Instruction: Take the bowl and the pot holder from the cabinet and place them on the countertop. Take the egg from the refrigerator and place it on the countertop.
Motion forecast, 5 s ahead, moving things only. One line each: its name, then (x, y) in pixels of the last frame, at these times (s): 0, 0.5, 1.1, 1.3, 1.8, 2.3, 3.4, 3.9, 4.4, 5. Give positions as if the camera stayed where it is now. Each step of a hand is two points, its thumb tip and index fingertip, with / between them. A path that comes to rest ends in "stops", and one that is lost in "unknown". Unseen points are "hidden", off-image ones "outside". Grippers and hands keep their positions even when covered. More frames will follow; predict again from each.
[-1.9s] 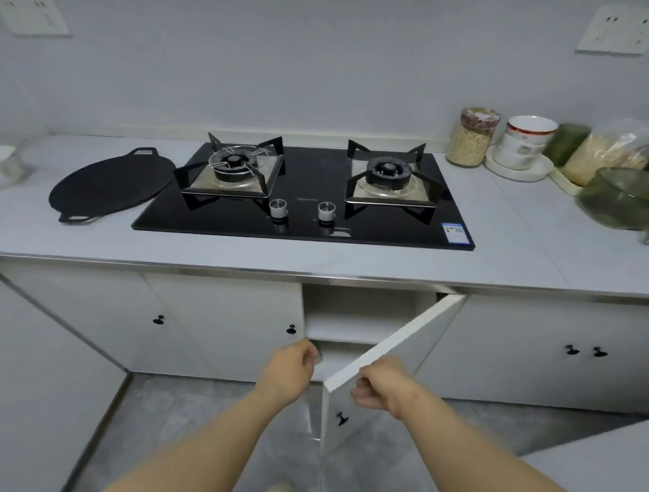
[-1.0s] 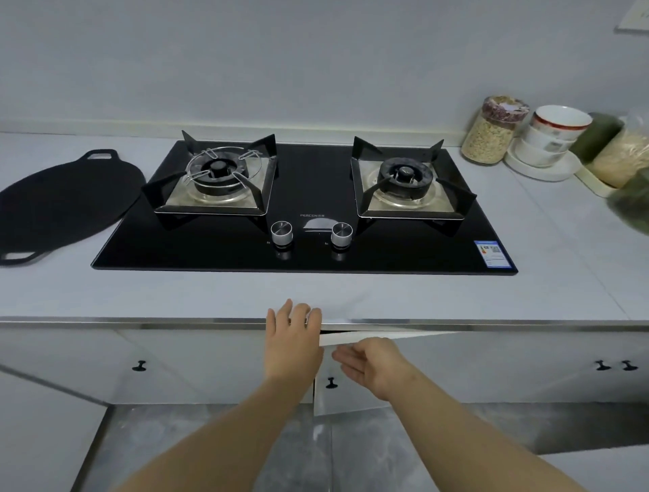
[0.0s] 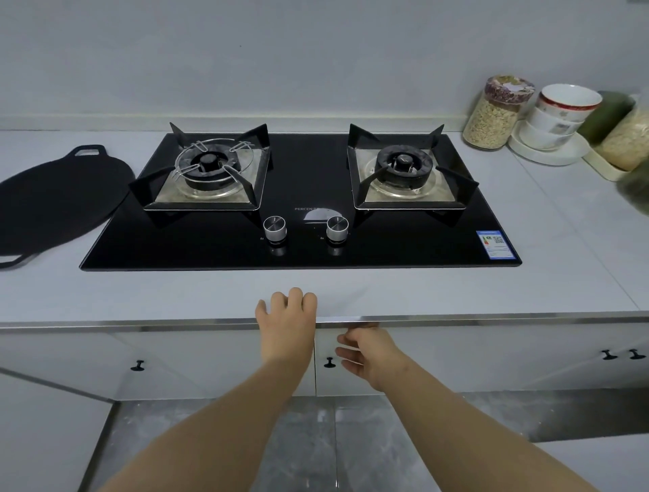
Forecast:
left hand: (290, 323)/(303, 298) (336, 301)/(338, 303) (548, 201)/(558, 204) outside outside unknown
right hand: (347, 335)/(343, 332) (369, 291)/(362, 293) (619, 228)/(607, 230) outside unknown

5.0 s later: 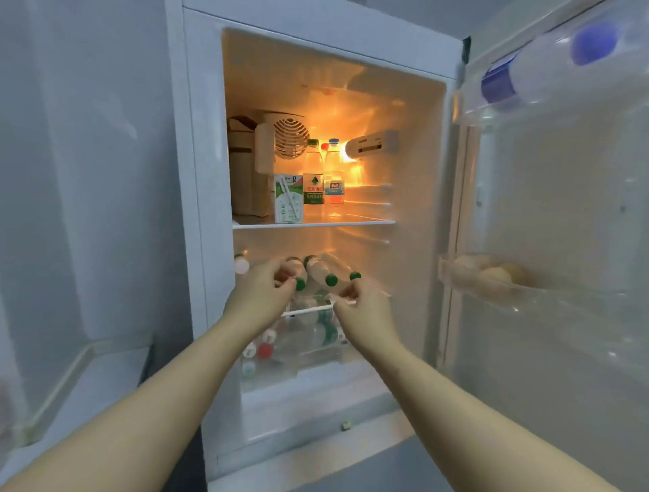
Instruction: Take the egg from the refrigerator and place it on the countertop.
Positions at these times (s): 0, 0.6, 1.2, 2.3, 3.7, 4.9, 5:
pale cream egg: (464, 272) (464, 272) (464, 272) (464, 272) (487, 280) (482, 234) (458, 227)
light brown egg: (495, 284) (495, 284) (495, 284) (495, 284) (523, 290) (545, 251) (552, 239)
left hand: (295, 273)/(300, 272) (294, 245)/(298, 240) (371, 223)/(376, 218) (489, 260)/(497, 267) (510, 271)/(509, 279) (477, 217)/(494, 224) (448, 217)/(461, 218)
right hand: (336, 300)/(334, 297) (313, 256)/(313, 257) (381, 220)/(379, 215) (498, 259)/(495, 274) (509, 270)/(516, 285) (525, 249)/(523, 253) (528, 230)/(528, 236)

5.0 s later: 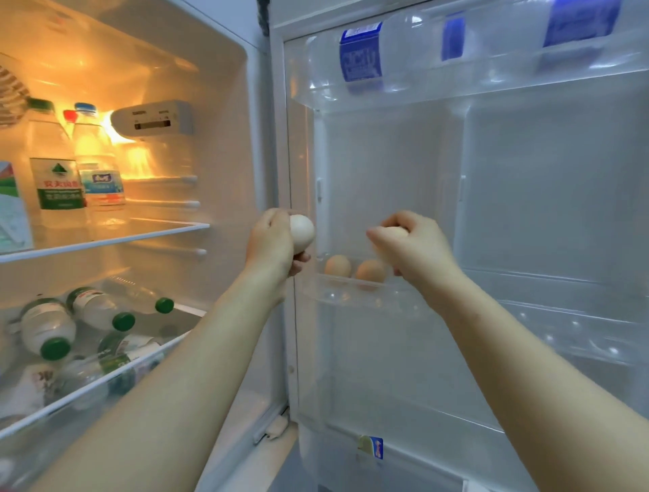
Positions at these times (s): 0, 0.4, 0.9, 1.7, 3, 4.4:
pale cream egg: (298, 232) (147, 295) hidden hidden hidden hidden
light brown egg: (392, 237) (248, 282) outside hidden hidden hidden
left hand: (284, 221)/(300, 220) (144, 254)/(169, 282) unknown
right hand: (369, 230)/(372, 236) (234, 256)/(229, 266) outside unknown

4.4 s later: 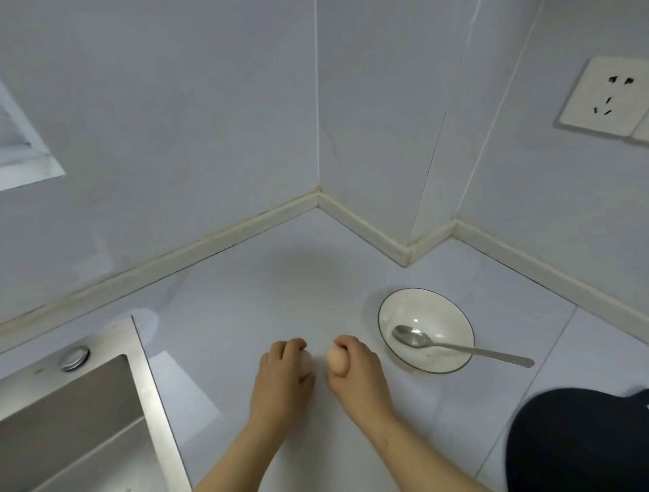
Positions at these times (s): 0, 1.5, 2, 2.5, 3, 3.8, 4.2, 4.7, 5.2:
pale cream egg: (303, 363) (292, 331) (289, 332) (284, 336) (284, 336) (284, 336) hidden hidden hidden
light brown egg: (338, 360) (321, 330) (320, 335) (309, 349) (309, 349) (309, 349) hidden hidden hidden
left hand: (305, 364)/(302, 334) (291, 335)/(287, 303) (298, 344)/(282, 303) (289, 351)/(269, 306) (287, 357)/(269, 315) (463, 359)/(454, 332) unknown
right hand: (332, 364)/(333, 336) (316, 337)/(318, 308) (311, 342)/(323, 305) (313, 350)/(326, 311) (314, 363)/(326, 320) (488, 384)/(496, 382) unknown

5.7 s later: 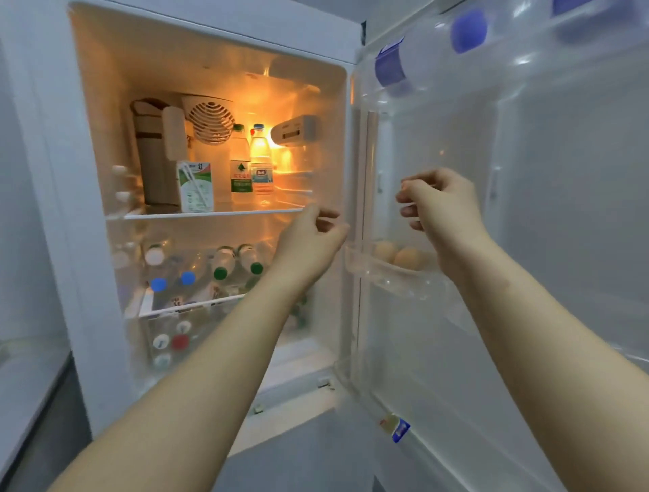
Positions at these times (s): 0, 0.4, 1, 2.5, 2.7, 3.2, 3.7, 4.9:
beige egg: (384, 252) (384, 252) hidden hidden hidden (400, 228) (363, 209) hidden
brown egg: (410, 259) (410, 259) hidden (419, 254) (419, 252) (425, 242) (431, 215) hidden
left hand: (345, 222)/(344, 213) (389, 236)/(398, 231) (400, 249)/(406, 250) (407, 252)/(409, 248) (408, 257)/(412, 245) (404, 232)/(407, 218) (373, 211)/(372, 197) unknown
right hand: (405, 193)/(402, 187) (409, 220)/(403, 219) (409, 253)/(423, 250) (406, 256)/(409, 252) (404, 263)/(413, 248) (414, 253)/(421, 237) (417, 220)/(421, 206) unknown

